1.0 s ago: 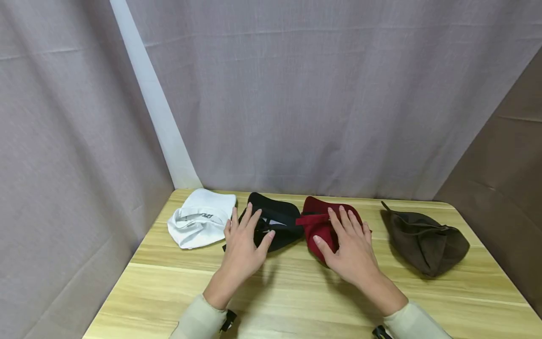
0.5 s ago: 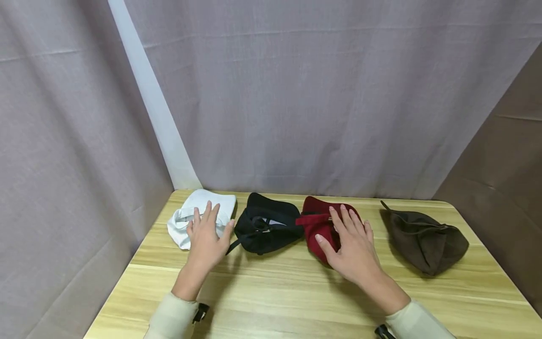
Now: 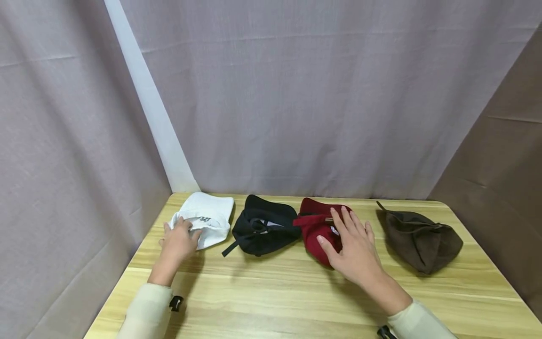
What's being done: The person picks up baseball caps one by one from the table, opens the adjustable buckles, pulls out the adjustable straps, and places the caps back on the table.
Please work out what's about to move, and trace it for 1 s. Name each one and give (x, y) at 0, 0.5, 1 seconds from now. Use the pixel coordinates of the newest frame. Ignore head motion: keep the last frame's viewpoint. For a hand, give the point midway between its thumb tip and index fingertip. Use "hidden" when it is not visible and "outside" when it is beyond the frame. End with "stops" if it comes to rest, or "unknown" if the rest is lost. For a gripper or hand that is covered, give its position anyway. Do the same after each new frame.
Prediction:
white baseball cap: (202, 219) (203, 223) (200, 207)
left hand: (207, 226) (197, 223) (194, 201)

